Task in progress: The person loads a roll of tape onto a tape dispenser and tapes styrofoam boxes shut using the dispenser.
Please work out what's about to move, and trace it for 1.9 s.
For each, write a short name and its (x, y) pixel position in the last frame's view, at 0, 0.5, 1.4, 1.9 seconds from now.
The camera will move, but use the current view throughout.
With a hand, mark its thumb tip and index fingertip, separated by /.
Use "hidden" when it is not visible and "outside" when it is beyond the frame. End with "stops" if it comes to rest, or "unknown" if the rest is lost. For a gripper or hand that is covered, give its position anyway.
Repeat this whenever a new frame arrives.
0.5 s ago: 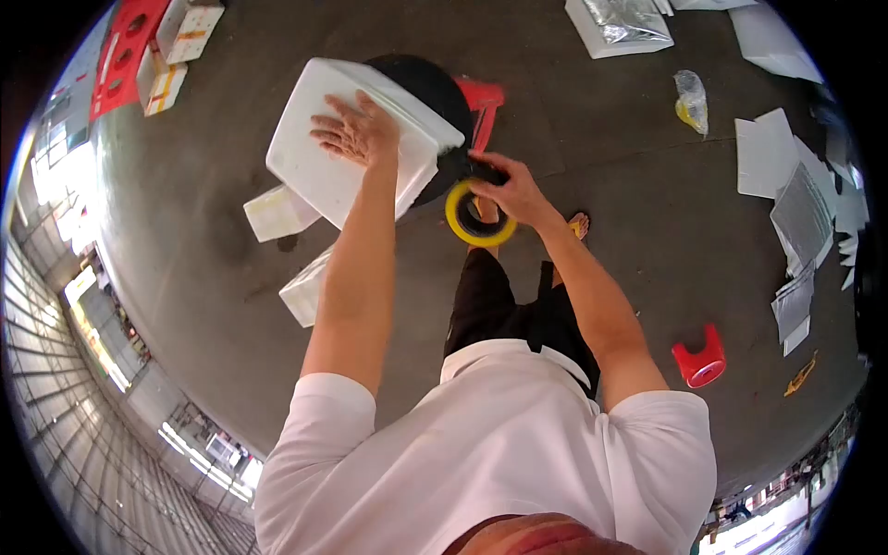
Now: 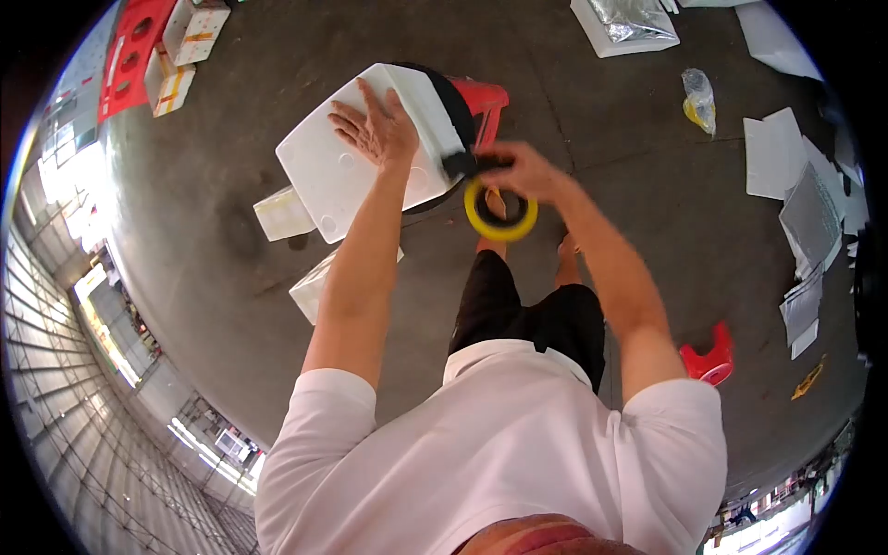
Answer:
black tape dispenser with yellow tape roll: (495, 196) (481, 273) (433, 48) (463, 73)
left hand: (394, 94)/(360, 81) (372, 78)/(339, 79) (391, 104)/(371, 84) (381, 137)/(361, 110)
right hand: (483, 178)/(472, 154) (473, 247)/(469, 217) (445, 33)/(473, 22) (480, 69)/(504, 58)

